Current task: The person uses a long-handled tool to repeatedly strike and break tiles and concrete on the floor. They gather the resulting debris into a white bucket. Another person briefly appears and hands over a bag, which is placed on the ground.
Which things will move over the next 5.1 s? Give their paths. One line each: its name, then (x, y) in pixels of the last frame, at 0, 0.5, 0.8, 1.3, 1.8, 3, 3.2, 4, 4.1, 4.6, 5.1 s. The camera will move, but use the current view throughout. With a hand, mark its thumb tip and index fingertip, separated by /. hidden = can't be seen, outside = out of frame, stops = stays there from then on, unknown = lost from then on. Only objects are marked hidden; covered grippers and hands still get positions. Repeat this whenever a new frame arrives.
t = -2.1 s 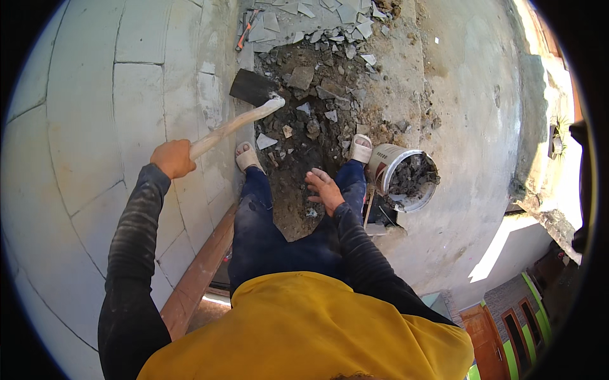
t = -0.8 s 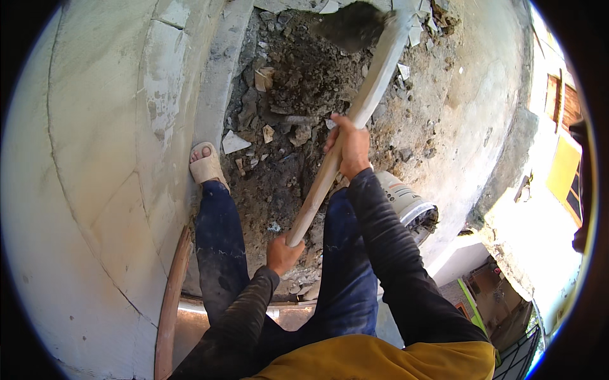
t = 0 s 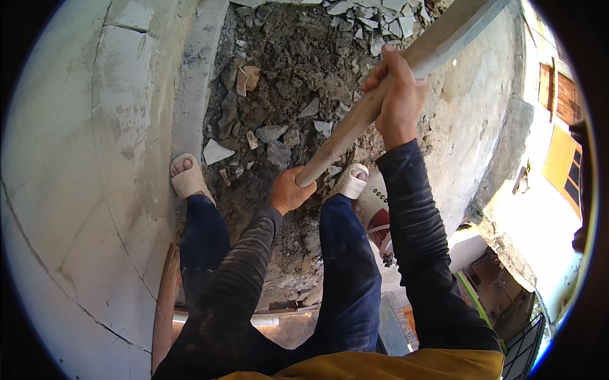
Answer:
hoe with long wooden handle: (395, 85) (307, 114) (348, 156) (376, 86) (343, 154) (414, 185) (438, 97) (319, 98) (309, 113) (311, 102) (309, 107)
left hand: (316, 183)/(310, 175) (305, 231)/(300, 237) (323, 280)/(314, 275) (327, 204)/(317, 200) (378, 291)/(364, 272) (292, 211)/(291, 201) (340, 180)/(331, 173) (276, 207)/(267, 197) (276, 227)/(268, 220) (271, 198)/(265, 188) (278, 208)/(273, 200)
right hand: (388, 49)/(382, 62) (293, 96)/(297, 102) (334, 147)/(335, 151) (368, 60)/(369, 68) (317, 121)/(317, 125) (406, 173)/(404, 169) (451, 77)/(449, 83) (314, 81)/(316, 89) (298, 101)/(302, 107) (299, 85)/(303, 93) (301, 87)/(307, 94)

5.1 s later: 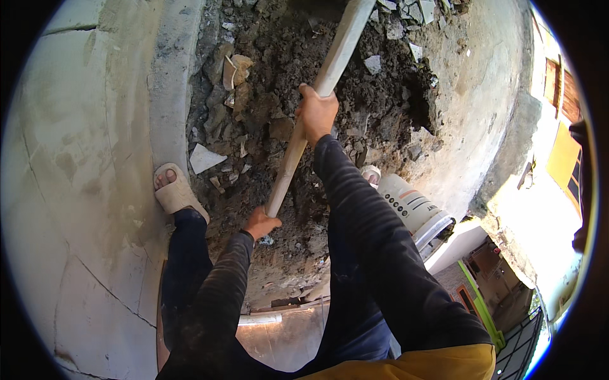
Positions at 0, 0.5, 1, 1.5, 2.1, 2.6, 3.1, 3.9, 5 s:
hoe with long wooden handle: (314, 103) (344, 91) (327, 180) (298, 124) (288, 192) (465, 241) (476, 188) (286, 173) (415, 225)
left hand: (279, 219)/(273, 208) (301, 216)/(291, 203) (303, 314)/(293, 302) (302, 265)/(295, 270) (340, 339)/(331, 328) outside/(390, 371) (320, 258)/(321, 246) (325, 320)/(317, 324) (275, 289)/(273, 273)
right hand: (306, 79)/(313, 87) (329, 63)/(333, 74) (310, 175)/(312, 178) (287, 102)/(302, 100) (261, 150)/(270, 149) (445, 170)/(442, 174) (491, 187)/(485, 188) (266, 148)/(275, 144) (413, 228)/(409, 234)

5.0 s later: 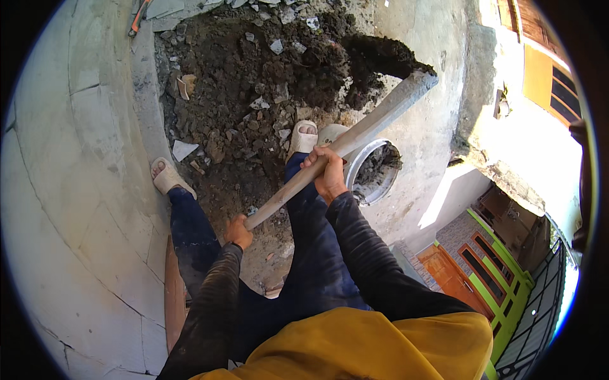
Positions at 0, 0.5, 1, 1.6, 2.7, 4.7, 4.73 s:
hoe with long wooden handle: (338, 150) (377, 44) (241, 147) (307, 162) (284, 50) (427, 66) (398, 45)
left hand: (250, 233)/(246, 220) (296, 167)/(286, 160) (275, 237)/(273, 242) (311, 332)/(297, 289) (275, 159)/(267, 153) (301, 194)/(290, 187) (296, 182)/(285, 175)
right hand: (316, 145)/(317, 151) (369, 19)/(370, 16) (231, 147)/(235, 148) (286, 134)/(287, 138) (257, 18)/(268, 22) (450, 48)/(433, 40) (410, 20)/(396, 21)

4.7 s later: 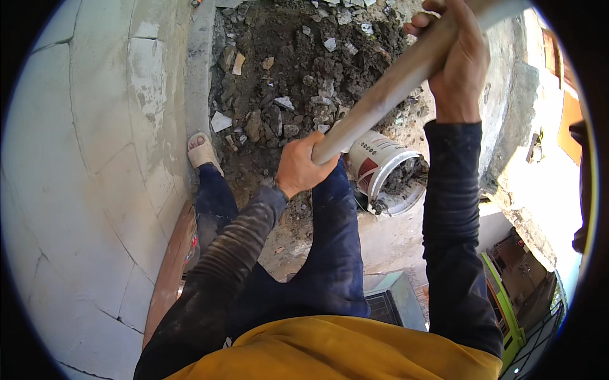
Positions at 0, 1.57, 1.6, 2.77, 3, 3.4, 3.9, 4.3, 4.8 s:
hoe with long wooden handle: (440, 43) (389, 130) (388, 128) (292, 133) (339, 120) (365, 146) (465, 136) (296, 58) (294, 87)
left hand: (327, 162)/(318, 153) (294, 227)/(288, 211) (295, 216)/(290, 201) (314, 217)/(309, 212) (389, 260)/(382, 226) (288, 256)/(282, 237) (320, 190)/(318, 183) (298, 139)/(293, 139) (327, 173)/(323, 166)
right hand: (449, 18)/(438, 19) (383, 122)/(382, 125) (388, 120)/(385, 124) (283, 117)/(284, 121) (321, 90)/(322, 96) (344, 150)/(347, 151) (461, 126)/(458, 125) (284, 45)/(291, 52) (282, 73)/(286, 76)

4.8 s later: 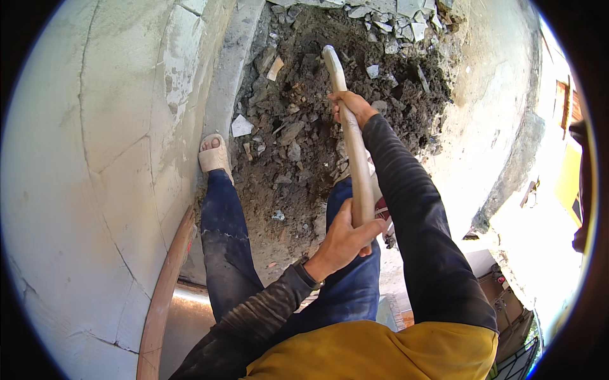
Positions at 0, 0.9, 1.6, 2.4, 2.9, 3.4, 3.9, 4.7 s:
hoe with long wooden handle: (348, 119) (426, 199) (489, 256) (315, 196) (399, 243) (423, 220) (300, 157) (360, 247)
left hand: (381, 223)/(371, 212) (285, 246)/(287, 234) (344, 274)/(343, 265) (330, 281)/(321, 263) (370, 356)/(368, 314) (319, 280)/(321, 267) (303, 240)/(298, 242) (331, 363)/(327, 332)
right hand: (328, 96)/(331, 100) (442, 188)/(433, 193) (518, 271)/(525, 236) (304, 169)/(306, 172) (395, 207)/(395, 210) (413, 222)/(411, 219) (292, 150)/(295, 156) (352, 228)/(351, 230)

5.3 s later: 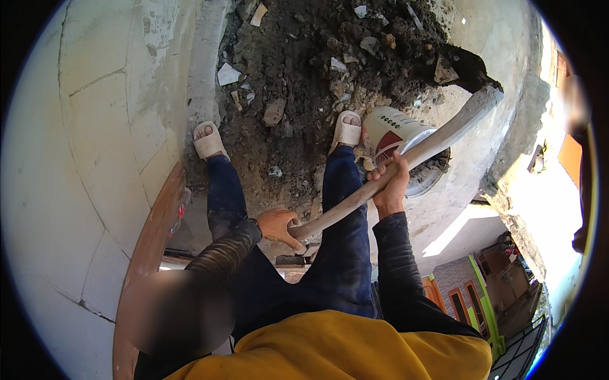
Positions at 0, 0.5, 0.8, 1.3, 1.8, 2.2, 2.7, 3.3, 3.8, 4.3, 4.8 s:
hoe with long wooden handle: (404, 161) (400, 139) (401, 136) (388, 139) (384, 141) (375, 144) (350, 140) (361, 129) (358, 131) (377, 132) (370, 92)
mud-caked tattered bag: hidden (288, 96) (290, 100) (279, 65) (297, 73) (255, 72) hidden (554, 248) (432, 163) stops
left hand: (297, 238)/(292, 217) (292, 128)/(293, 118) (300, 119)/(295, 113) (290, 75)/(279, 80) (294, 72)/(273, 81) (264, 75)/(223, 97) unknown
right hand: (395, 152)/(388, 160) (389, 143)/(385, 150) (391, 141)/(388, 146) (376, 137)/(373, 140) (374, 133)/(371, 138) (365, 138)/(366, 139) (319, 168)/(325, 167) (318, 166)/(322, 162) (329, 164)/(324, 159) (381, 106)/(377, 109) (359, 71)/(362, 71)

